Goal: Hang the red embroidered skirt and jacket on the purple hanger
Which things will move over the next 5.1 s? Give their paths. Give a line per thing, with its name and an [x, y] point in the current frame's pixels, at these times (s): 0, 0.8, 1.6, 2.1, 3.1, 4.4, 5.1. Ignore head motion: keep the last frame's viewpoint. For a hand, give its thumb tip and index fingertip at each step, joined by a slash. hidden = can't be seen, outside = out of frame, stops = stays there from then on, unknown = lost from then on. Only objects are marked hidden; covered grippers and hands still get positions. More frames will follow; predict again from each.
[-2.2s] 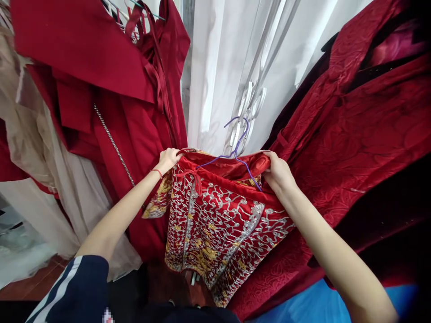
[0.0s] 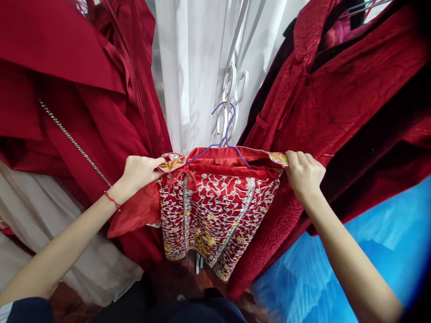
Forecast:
red embroidered jacket: [215, 158] [213, 167] [217, 166] [215, 166] [218, 167] [210, 165] [223, 172]
left hand: [164, 169]/[162, 165] [159, 183]/[150, 174] [160, 184]/[153, 176] [158, 178]/[153, 172] [161, 177]/[153, 171] [139, 216]/[135, 212] [114, 230]/[116, 217]
right hand: [290, 158]/[284, 158] [292, 160]/[291, 147] [281, 165]/[282, 161] unknown

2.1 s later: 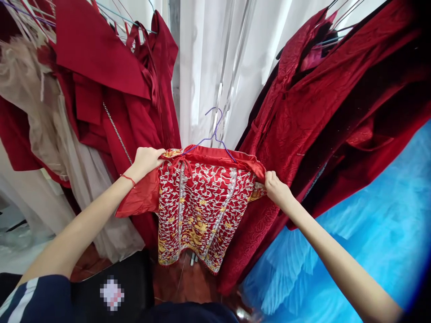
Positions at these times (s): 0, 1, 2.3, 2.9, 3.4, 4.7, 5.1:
red embroidered jacket: [207, 156] [209, 156] [206, 156] [211, 159] [169, 176] [170, 172] [263, 207]
left hand: [165, 157]/[162, 154] [167, 157]/[162, 154] [149, 184]/[147, 182] [132, 186]/[134, 180] [173, 202]/[161, 198] [169, 189]/[159, 191] [161, 185]/[154, 187]

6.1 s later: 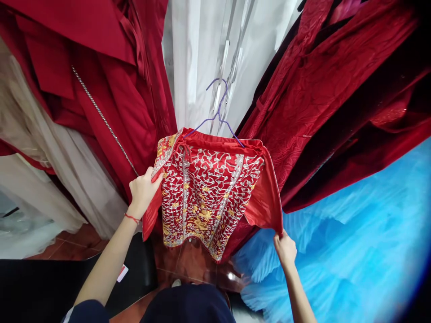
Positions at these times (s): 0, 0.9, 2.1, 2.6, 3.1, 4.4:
red embroidered jacket: [264, 193] [230, 189] [251, 196] [251, 197] [259, 192] [236, 165]
left hand: [162, 174]/[152, 174] [179, 178]/[169, 171] [184, 150]/[178, 135] [245, 145]/[238, 141] [234, 134]/[233, 127] [231, 121]/[230, 123]
right hand: [278, 231]/[277, 230] [203, 214]/[205, 211] [263, 164]/[264, 161] [270, 160]/[269, 160] [282, 150]/[280, 149] [218, 174]/[219, 176]

